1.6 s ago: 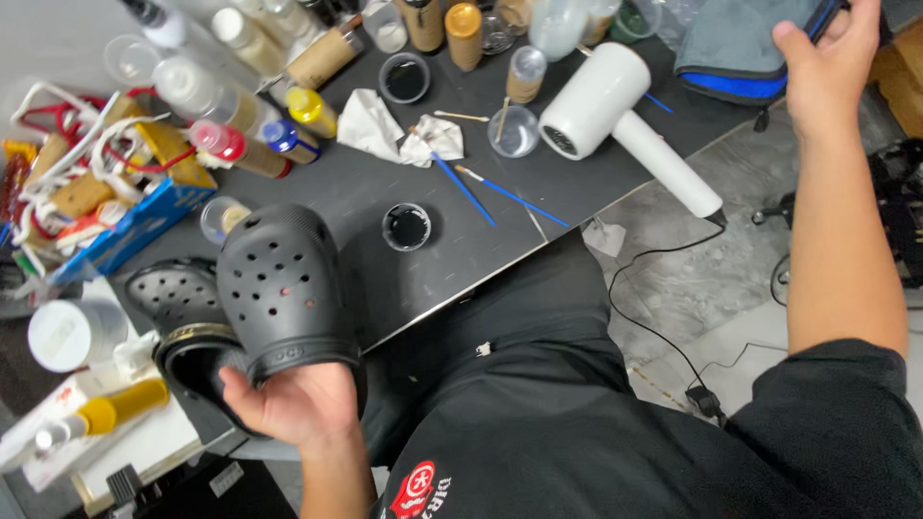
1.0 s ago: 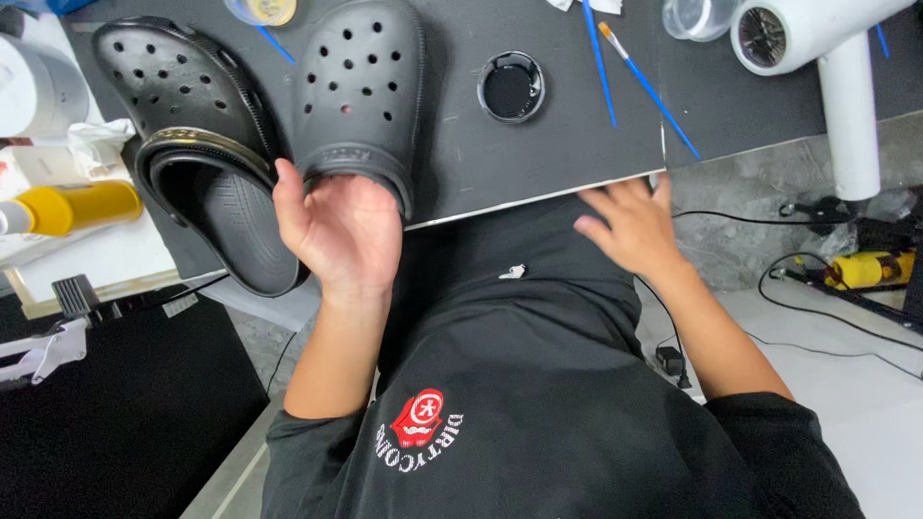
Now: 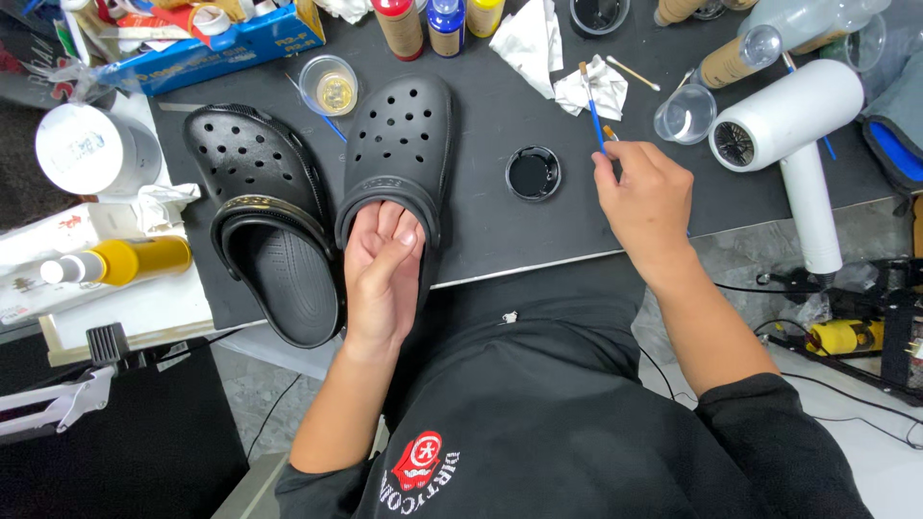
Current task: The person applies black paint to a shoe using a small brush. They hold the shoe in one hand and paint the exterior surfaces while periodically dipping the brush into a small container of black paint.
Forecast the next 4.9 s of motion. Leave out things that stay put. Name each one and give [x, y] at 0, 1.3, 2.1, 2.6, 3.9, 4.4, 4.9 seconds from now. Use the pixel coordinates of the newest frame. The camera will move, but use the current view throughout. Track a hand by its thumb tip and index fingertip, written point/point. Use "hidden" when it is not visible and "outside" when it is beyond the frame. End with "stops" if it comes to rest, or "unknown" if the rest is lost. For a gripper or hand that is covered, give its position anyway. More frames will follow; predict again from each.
blue-handled paintbrush: [596, 121] [607, 147] [560, 116] [550, 124] [566, 121] [551, 141] [554, 141]
left hand: [409, 231]/[398, 204] [534, 190]/[487, 124] stops
right hand: [594, 158]/[605, 147] [597, 158]/[595, 158] [552, 140]/[552, 137] [549, 143]/[552, 142] [563, 133]/[560, 136] [558, 151]/[551, 151] [558, 144]/[554, 143]

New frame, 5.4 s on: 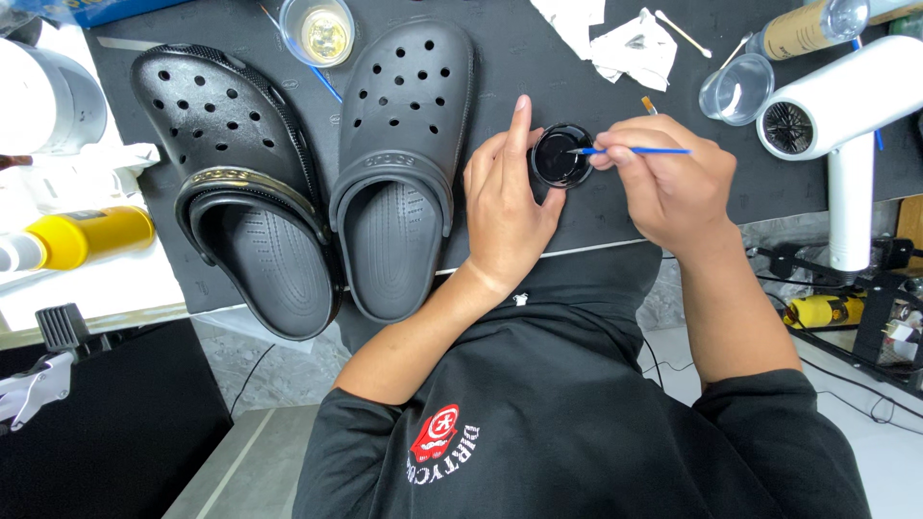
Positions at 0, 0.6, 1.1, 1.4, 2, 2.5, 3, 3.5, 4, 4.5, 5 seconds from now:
matte dark gray clog: [399, 167] [399, 167] [399, 167] [399, 167] [411, 155] [419, 162] [413, 195] [425, 225] [428, 211] [442, 225] [447, 236]
blue-handled paintbrush: [629, 150] [617, 155] [642, 161] [638, 147] [691, 152] [701, 135] [704, 159] [716, 138] [710, 150] [734, 135] [673, 225]
left hand: [555, 185]/[520, 101] [555, 183]/[523, 102] [576, 234]/[538, 155] [465, 273]/[452, 253] [402, 157]/[438, 157] [398, 215]/[416, 191] [357, 268]/[398, 207] [397, 282]/[419, 226] [369, 231]/[415, 188] [432, 302]/[442, 258] [468, 311]/[491, 297]
right hand: [613, 139]/[606, 141] [601, 147]/[596, 146] [623, 142]/[613, 140] [630, 138]/[618, 139] [677, 130]/[658, 129] [699, 124]/[674, 122] [700, 140]/[674, 138] [720, 131]/[685, 137] [714, 127]/[684, 135] [764, 128]/[729, 144] [691, 226]/[664, 218]

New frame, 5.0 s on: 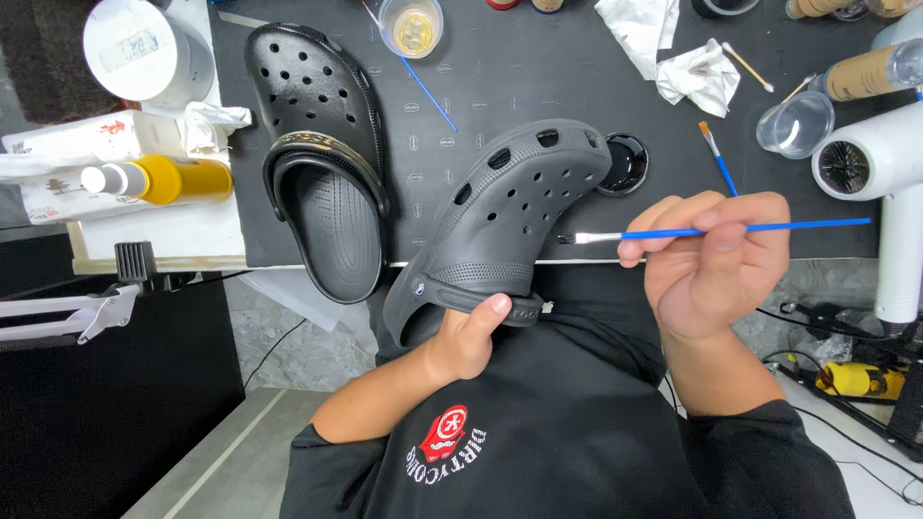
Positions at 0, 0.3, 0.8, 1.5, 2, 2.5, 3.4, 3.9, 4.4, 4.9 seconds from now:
matte dark gray clog: [490, 231] [481, 246] [477, 262] [485, 265] [490, 267] stops
blue-handled paintbrush: [717, 231] [652, 239] [640, 276] [663, 299] [654, 316] [653, 308] [675, 305] [698, 299] [689, 297] [648, 330]
left hand: [501, 300]/[522, 294] [523, 316]/[531, 299] [548, 335]/[531, 325] [552, 350]/[525, 355] [554, 356]/[526, 362] [553, 358]/[529, 356] [557, 363]/[519, 370] [556, 366]/[520, 371] [554, 363]/[524, 364] [559, 368]/[529, 362]
right hand: [736, 230]/[708, 226] [665, 238]/[637, 236] [650, 279]/[624, 261] [662, 309]/[636, 281] [657, 317]/[635, 288] [654, 311]/[630, 283] [668, 310]/[647, 280] [695, 304]/[673, 273] [680, 308]/[650, 281] [646, 334]/[624, 301]

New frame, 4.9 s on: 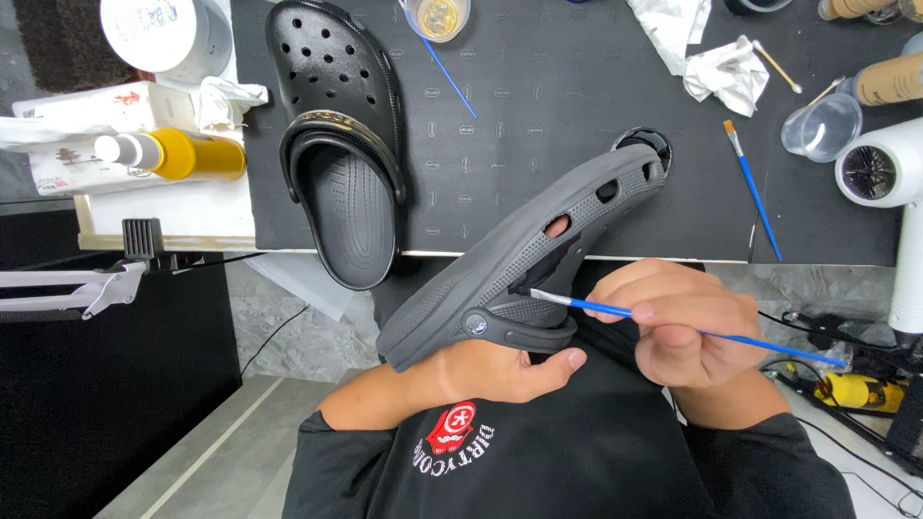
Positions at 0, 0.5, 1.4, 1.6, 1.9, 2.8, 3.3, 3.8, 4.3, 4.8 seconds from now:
matte dark gray clog: [516, 262] [513, 262] [529, 262] [527, 246] [521, 232] [517, 220] stops
blue-handled paintbrush: [679, 326] [691, 312] [769, 337] [776, 282] [698, 219] [671, 212] [654, 218] [660, 228] [645, 239] [642, 258]
left hand: [576, 362]/[545, 355] [577, 360]/[565, 324] [545, 338]/[549, 312] [532, 317]/[544, 289] [521, 278]/[534, 252] [500, 249]/[503, 227] [501, 244]/[507, 216] [500, 246]/[506, 218] [501, 242]/[503, 228] [502, 241]/[499, 236]
right hand: [678, 329]/[654, 296] [692, 321]/[663, 291] [806, 357]/[757, 314] [780, 286]/[748, 271] [730, 218]/[692, 225] [661, 209]/[632, 201] [632, 209]/[611, 210] [616, 217]/[604, 214] [596, 235]/[595, 224] [589, 250]/[594, 236]

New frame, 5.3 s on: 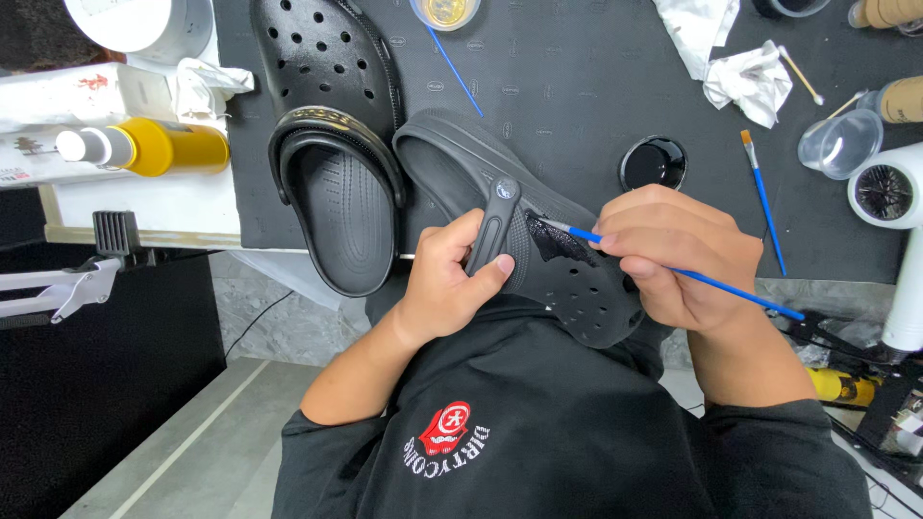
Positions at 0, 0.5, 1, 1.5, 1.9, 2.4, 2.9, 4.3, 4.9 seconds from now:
blue-handled paintbrush: [666, 267] [672, 278] [676, 230] [681, 202] [680, 187] [680, 182] [687, 210] [675, 336] [729, 372]
left hand: [509, 257]/[504, 245] [509, 261]/[500, 250] [506, 261]/[500, 248] [508, 263]/[494, 254] [507, 265]/[488, 258] [506, 266]/[489, 257] [508, 264]/[499, 251] [505, 260]/[491, 252] [515, 301]/[505, 266]
right hand: [616, 255]/[612, 238] [614, 260]/[608, 244] [631, 221]/[617, 206] [643, 194]/[619, 191] [640, 179]/[618, 186] [636, 179]/[615, 183] [632, 203]/[621, 205] [624, 323]/[627, 297] [700, 382]/[679, 332]

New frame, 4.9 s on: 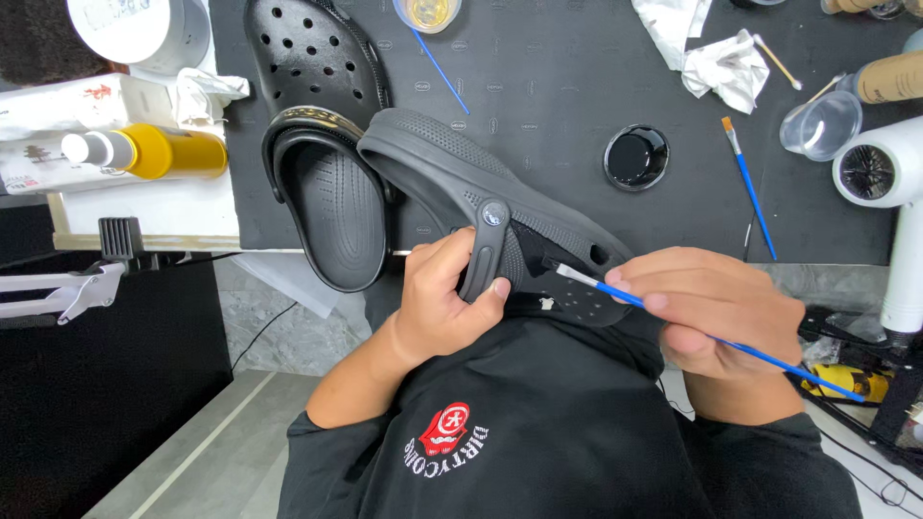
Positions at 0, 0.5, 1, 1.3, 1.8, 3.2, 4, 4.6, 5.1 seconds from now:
matte dark gray clog: [498, 223] [508, 206] [504, 200] [507, 200] [505, 200] [514, 204] stops
blue-handled paintbrush: [702, 332] [763, 192] [709, 170] [700, 175] [716, 169] [762, 169] [660, 303] [662, 297] [652, 312]
left hand: [501, 284]/[491, 250] [500, 230]/[492, 216] [496, 219]/[491, 203] [498, 217]/[490, 201] [495, 215]/[492, 198] [503, 226]/[504, 203] [515, 212]/[516, 192] stops
right hand: [673, 341]/[656, 299] [748, 170]/[725, 182] [688, 150]/[682, 163] [680, 151]/[676, 166] [689, 148]/[684, 164] [746, 154]/[724, 164] [614, 291]/[617, 263] [610, 279]/[616, 256] [605, 292]/[612, 267]

